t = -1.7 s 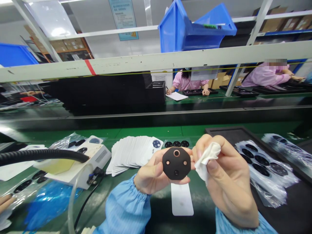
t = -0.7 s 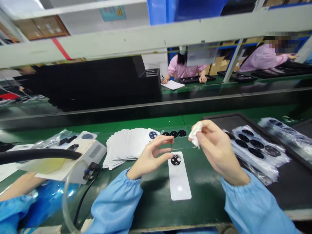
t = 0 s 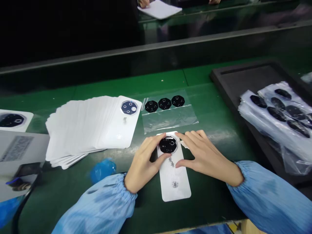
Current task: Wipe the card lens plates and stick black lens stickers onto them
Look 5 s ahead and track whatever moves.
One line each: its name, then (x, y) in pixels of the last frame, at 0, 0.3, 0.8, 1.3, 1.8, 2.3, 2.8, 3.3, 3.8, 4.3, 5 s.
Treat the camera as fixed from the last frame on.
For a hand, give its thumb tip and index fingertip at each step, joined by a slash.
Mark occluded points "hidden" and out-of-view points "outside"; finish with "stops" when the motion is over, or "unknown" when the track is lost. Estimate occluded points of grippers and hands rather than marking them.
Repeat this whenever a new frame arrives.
right hand: (175, 165)/(174, 135) (175, 166)/(175, 135) (175, 164)/(173, 134) (175, 165)/(174, 135) (176, 160)/(178, 133) stops

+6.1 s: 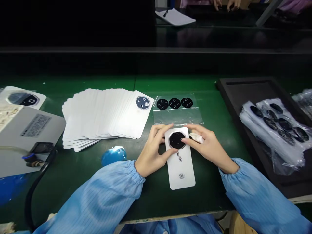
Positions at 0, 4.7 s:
crumpled white wiping cloth: (196, 137) (304, 170)
white card with lens plate: (138, 114) (125, 112)
blue protective film: (143, 102) (132, 95)
left hand: (177, 149)/(175, 126) (120, 107)/(117, 101)
right hand: (184, 139)/(184, 128) (268, 162)/(259, 151)

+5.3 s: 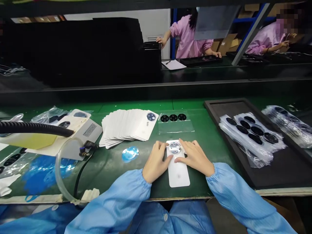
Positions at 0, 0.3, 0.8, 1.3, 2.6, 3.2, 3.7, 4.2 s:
left hand: (171, 155)/(171, 145) (176, 140)/(172, 140) stops

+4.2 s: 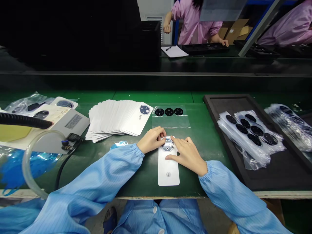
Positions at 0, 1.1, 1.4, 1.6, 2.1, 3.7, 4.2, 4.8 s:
white card with lens plate: (168, 162) (168, 162) (168, 162) (168, 162) (168, 162) (31, 230) outside (121, 190)
blue protective film: (167, 144) (169, 144) (168, 149) (169, 153) (122, 148) (120, 146) (120, 146) hidden
left hand: (168, 139)/(166, 137) (166, 142)/(165, 145) (165, 150)/(165, 153) (162, 154)/(162, 158) (116, 145)/(115, 144) outside outside (94, 176)/(91, 165)

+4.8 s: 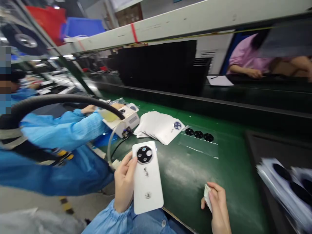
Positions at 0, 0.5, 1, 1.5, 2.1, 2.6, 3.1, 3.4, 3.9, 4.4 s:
crumpled white wiping cloth: (208, 196) (287, 209) (217, 171) (219, 168) (270, 194) (222, 175) (220, 171) (265, 189) (243, 187) (220, 172)
white card with lens plate: (147, 177) (214, 187) (193, 174) (195, 163) (199, 179) (200, 174) (198, 171) (202, 176) (199, 174) (194, 167)
left hand: (138, 158)/(136, 151) (211, 150)/(215, 129) (191, 150)/(200, 125) (188, 150)/(195, 125) (194, 142)/(196, 121) (198, 152)/(204, 127) (193, 154)/(198, 129) (198, 144)/(196, 120) (194, 142)/(196, 119) (192, 148)/(194, 123)
right hand: (211, 187)/(208, 184) (252, 193)/(257, 184) (203, 160)/(203, 154) (203, 155)/(204, 152) (236, 166)/(241, 171) (211, 155)/(209, 158) (207, 154)/(208, 155) (233, 165)/(239, 172) (219, 163)/(222, 166) (211, 158)/(206, 159)

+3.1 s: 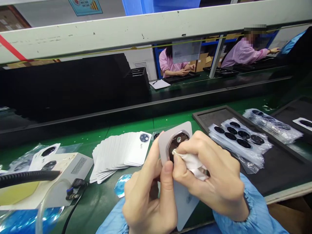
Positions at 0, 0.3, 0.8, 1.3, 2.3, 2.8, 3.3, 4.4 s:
crumpled white wiping cloth: (194, 164) (221, 159) (212, 167) (194, 165) (225, 169) (196, 169) (190, 163) (220, 176)
white card with lens plate: (179, 175) (184, 180) (181, 181) (174, 176) (179, 184) (172, 177) (166, 166) (175, 188)
left hand: (168, 163)/(160, 140) (166, 153)/(155, 130) (163, 154)/(153, 130) (164, 159)/(153, 135) (155, 151)/(145, 129) (158, 157)/(146, 137) (157, 162)/(146, 141) (155, 149)/(147, 130)
right hand: (178, 155)/(179, 157) (199, 153)/(204, 158) (190, 158)/(193, 160) (183, 156)/(180, 161) (199, 160)/(203, 166) (183, 158)/(179, 161) (173, 159)/(176, 159) (209, 159)/(210, 170)

